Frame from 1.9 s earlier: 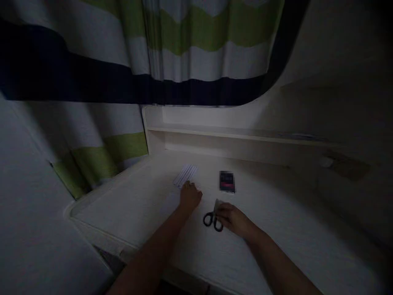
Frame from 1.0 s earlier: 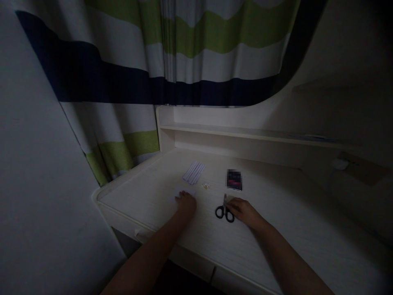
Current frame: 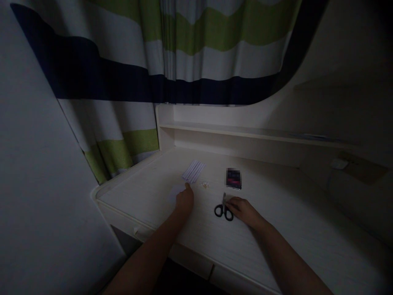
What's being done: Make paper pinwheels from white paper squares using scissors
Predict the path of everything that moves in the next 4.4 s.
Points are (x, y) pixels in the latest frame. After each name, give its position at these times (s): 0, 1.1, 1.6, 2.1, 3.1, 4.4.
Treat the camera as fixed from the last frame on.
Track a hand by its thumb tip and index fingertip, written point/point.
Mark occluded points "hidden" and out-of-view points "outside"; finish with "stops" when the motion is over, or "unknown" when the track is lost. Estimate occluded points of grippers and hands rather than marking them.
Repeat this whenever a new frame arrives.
black-handled scissors: (223, 207) (223, 207) (223, 207) (223, 207) (223, 207) (233, 205)
white paper square: (177, 193) (177, 194) (177, 193) (232, 189) (231, 186) (215, 172)
left hand: (186, 193)/(186, 184) (187, 195)/(188, 187) (191, 190)/(191, 182) (233, 202)/(239, 200) (230, 188)/(231, 186) (216, 178)/(213, 174)
right hand: (227, 204)/(224, 207) (226, 205)/(225, 208) (227, 203)/(226, 207) (246, 184)/(238, 186) (241, 186)/(240, 191) (236, 212)/(241, 209)

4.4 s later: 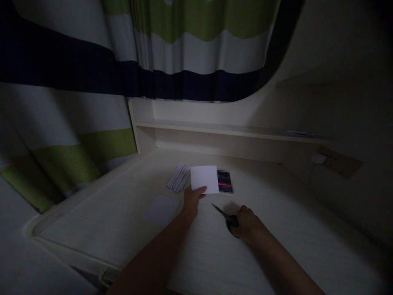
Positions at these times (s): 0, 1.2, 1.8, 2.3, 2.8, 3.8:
black-handled scissors: (227, 217) (236, 208) (232, 210) stops
left hand: (206, 187)/(203, 182) (202, 181)/(199, 175) (203, 181)/(200, 176) stops
right hand: (232, 226)/(236, 220) (231, 211)/(236, 218) (228, 214)/(238, 222) stops

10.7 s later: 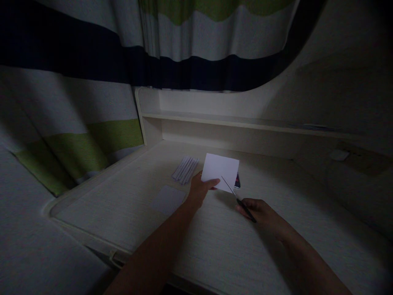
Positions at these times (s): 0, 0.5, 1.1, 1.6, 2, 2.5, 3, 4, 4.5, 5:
black-handled scissors: (238, 201) (238, 202) (238, 202) (242, 207) (254, 190) (259, 190) (258, 190) (240, 206) stops
white paper square: (220, 172) (218, 176) (218, 176) (211, 171) (222, 179) (232, 187) (233, 187) (215, 171) (221, 176) (223, 178)
left hand: (220, 179)/(216, 172) (217, 177)/(217, 172) (217, 178)/(216, 172) (210, 173)/(209, 168) (220, 181)/(217, 177) (230, 195)/(227, 181) (229, 197)/(227, 180) (216, 178)/(211, 166) (222, 184)/(217, 171) (224, 186)/(217, 172)
right hand: (235, 210)/(244, 216) (235, 211)/(244, 217) (235, 212)/(244, 218) (239, 213)/(248, 219) (244, 195)/(248, 204) (240, 201)/(246, 197) (239, 201)/(245, 198) (237, 212)/(248, 229) (235, 212)/(247, 227) (234, 210)/(247, 225)

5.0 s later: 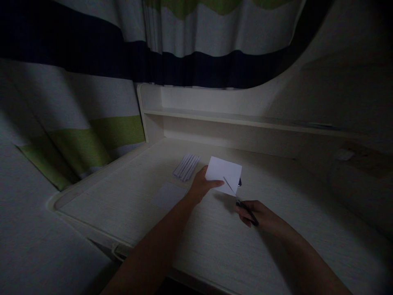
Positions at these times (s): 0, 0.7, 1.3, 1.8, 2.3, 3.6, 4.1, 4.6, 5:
black-handled scissors: (239, 202) (239, 207) (263, 187) (277, 185) (272, 188) (234, 198) stops
white paper square: (223, 175) (219, 171) (235, 204) (241, 185) (239, 181) (211, 162) stops
left hand: (224, 184)/(218, 169) (219, 179)/(213, 165) (227, 210)/(231, 194) (224, 180)/(226, 179) (235, 191)/(236, 189) (219, 174)/(219, 176) stops
right hand: (234, 207)/(247, 222) (235, 214)/(245, 223) (245, 197)/(250, 197) (254, 188)/(262, 188) (251, 189)/(257, 190) (231, 201)/(231, 213) stops

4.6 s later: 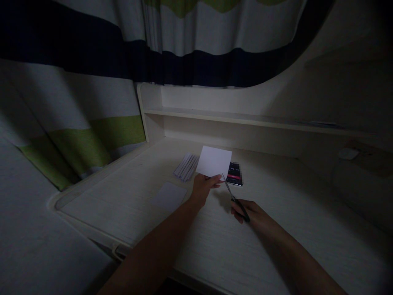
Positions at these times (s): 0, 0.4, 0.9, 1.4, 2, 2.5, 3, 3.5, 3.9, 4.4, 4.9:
left hand: (222, 175)/(221, 175) (222, 175)/(221, 174) (223, 177)/(221, 174) (223, 176)/(222, 174) (224, 177)/(223, 177) (224, 178)/(223, 175) (225, 179)/(224, 176) (226, 180)/(224, 174) (227, 181)/(225, 175) stops
right hand: (231, 203)/(232, 215) (232, 203)/(233, 215) (233, 202)/(237, 216) (233, 202)/(240, 216) (233, 203)/(242, 214) stops

